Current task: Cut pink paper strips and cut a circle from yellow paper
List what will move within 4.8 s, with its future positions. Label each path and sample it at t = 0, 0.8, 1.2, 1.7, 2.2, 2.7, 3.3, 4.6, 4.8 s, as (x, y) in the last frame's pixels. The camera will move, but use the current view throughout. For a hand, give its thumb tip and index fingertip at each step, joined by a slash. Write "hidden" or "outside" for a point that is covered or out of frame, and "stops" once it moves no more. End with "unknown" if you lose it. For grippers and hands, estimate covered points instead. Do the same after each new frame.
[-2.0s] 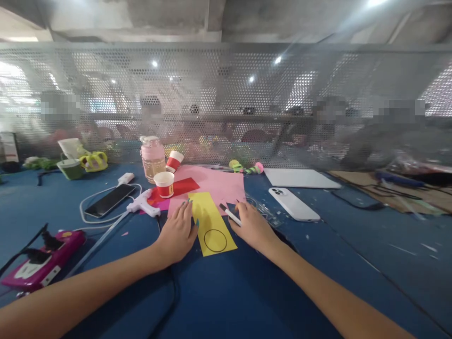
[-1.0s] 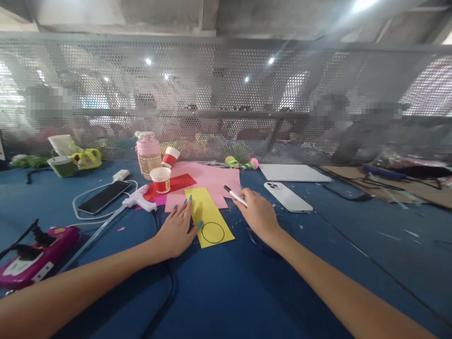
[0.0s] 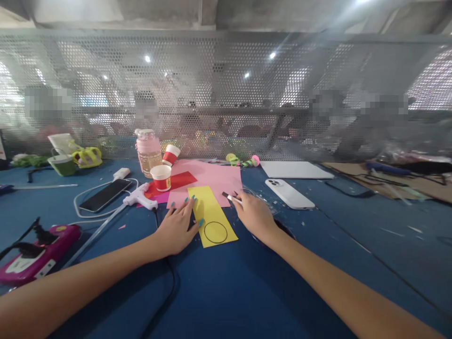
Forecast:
yellow paper with drawn circle: (211, 217) (208, 216) (209, 215) (209, 217) (195, 197) (186, 184) (187, 185) (183, 150) (182, 151)
blue-handled scissors: (277, 228) (277, 228) (277, 228) (277, 228) (277, 228) (257, 226) (248, 184) (235, 207) (233, 209)
left hand: (198, 223)/(194, 200) (197, 215)/(199, 196) (193, 212)/(186, 191) (205, 217)/(189, 190) (188, 199)/(176, 191) (194, 210)/(179, 187) (194, 203)/(172, 175) (180, 183)/(177, 151) (180, 183)/(176, 149)
right hand: (236, 199)/(237, 201) (221, 214)/(216, 207) (215, 224)/(223, 196) (209, 226)/(222, 197) (250, 198)/(254, 200) (255, 228)/(254, 218) (241, 189)/(251, 193) (228, 209)/(239, 214) (226, 208)/(236, 218)

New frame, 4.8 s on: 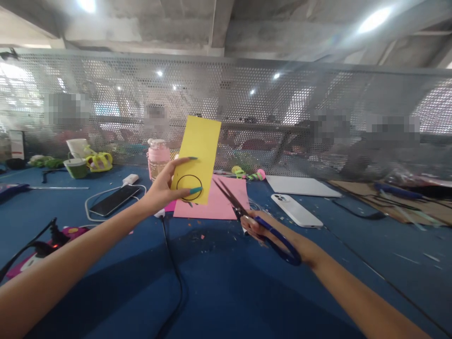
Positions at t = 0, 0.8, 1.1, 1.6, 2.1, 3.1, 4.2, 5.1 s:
yellow paper with drawn circle: (196, 161) (217, 180) (216, 182) (217, 182) (216, 183) (219, 191) (220, 201) (196, 199)
blue-handled scissors: (253, 220) (249, 228) (249, 229) (250, 228) (247, 229) (244, 231) (241, 233) (263, 215)
left hand: (192, 192)/(190, 159) (199, 211)/(210, 177) (198, 210)/(209, 177) (199, 211)/(209, 177) (199, 211)/(209, 177) (205, 220)/(218, 184) (204, 228)/(219, 192) (202, 202)/(197, 186)
right hand: (237, 220)/(246, 230) (235, 229)/(243, 235) (238, 228)/(245, 239) (237, 229)/(248, 238) (234, 228)/(247, 237) (231, 232)/(244, 242) (222, 235)/(242, 243) (251, 199)/(240, 223)

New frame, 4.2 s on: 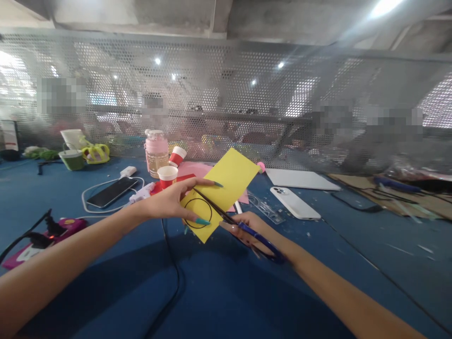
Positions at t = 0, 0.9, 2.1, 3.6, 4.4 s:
yellow paper with drawn circle: (218, 193) (193, 191) (213, 178) (214, 187) (216, 190)
blue-handled scissors: (238, 225) (250, 206) (244, 222) stops
left hand: (201, 220)/(216, 184) (200, 195)/(195, 179) (218, 194)/(207, 176) (221, 199)/(218, 180) (222, 203)/(220, 187)
right hand: (218, 227)/(239, 235) (249, 191)/(238, 215) (232, 211)/(230, 227) (235, 212)/(239, 229) (234, 213)/(238, 232)

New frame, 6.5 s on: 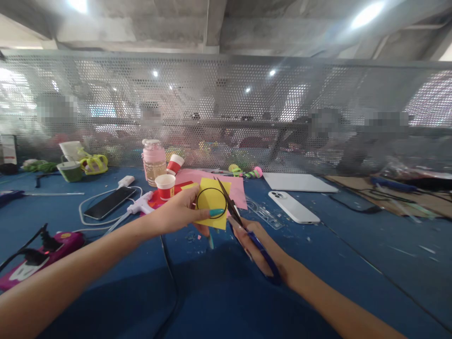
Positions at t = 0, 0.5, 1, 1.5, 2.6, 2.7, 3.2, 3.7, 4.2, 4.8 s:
left hand: (219, 215)/(216, 203) (218, 215)/(216, 202) (217, 215)/(214, 201) (219, 219)/(218, 205) (214, 222)/(215, 209) (213, 221)/(213, 209) (212, 223)/(215, 208) (222, 204)/(213, 205) (220, 211)/(203, 211) (222, 212)/(205, 213)
right hand: (232, 223)/(232, 237) (234, 222)/(230, 236) (230, 221)/(237, 238) (233, 223)/(237, 239) (231, 226)/(236, 239) (231, 226)/(235, 239) (231, 226)/(235, 240) (241, 217)/(236, 236) (236, 219)/(239, 239) (238, 220)/(240, 238)

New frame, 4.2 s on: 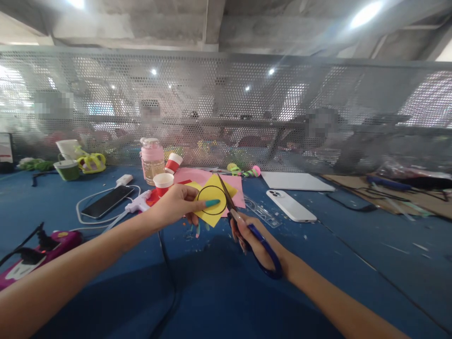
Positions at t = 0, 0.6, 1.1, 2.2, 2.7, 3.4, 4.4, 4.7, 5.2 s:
left hand: (218, 210)/(201, 210) (220, 211)/(203, 211) (216, 205)/(205, 205) (217, 206)/(203, 209) (219, 205)/(208, 206) (207, 200)/(202, 209) stops

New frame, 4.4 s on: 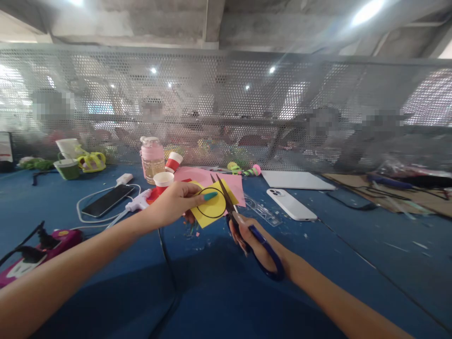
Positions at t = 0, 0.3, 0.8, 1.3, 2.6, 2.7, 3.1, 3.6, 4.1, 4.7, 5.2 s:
left hand: (211, 198)/(203, 206) (212, 199)/(203, 207) (210, 198)/(207, 205) (210, 196)/(202, 204) (210, 199)/(196, 207) (209, 200)/(197, 207) (210, 198)/(195, 208) (206, 198)/(200, 199) (215, 202)/(209, 205) (219, 206)/(211, 210) (222, 207)/(216, 211)

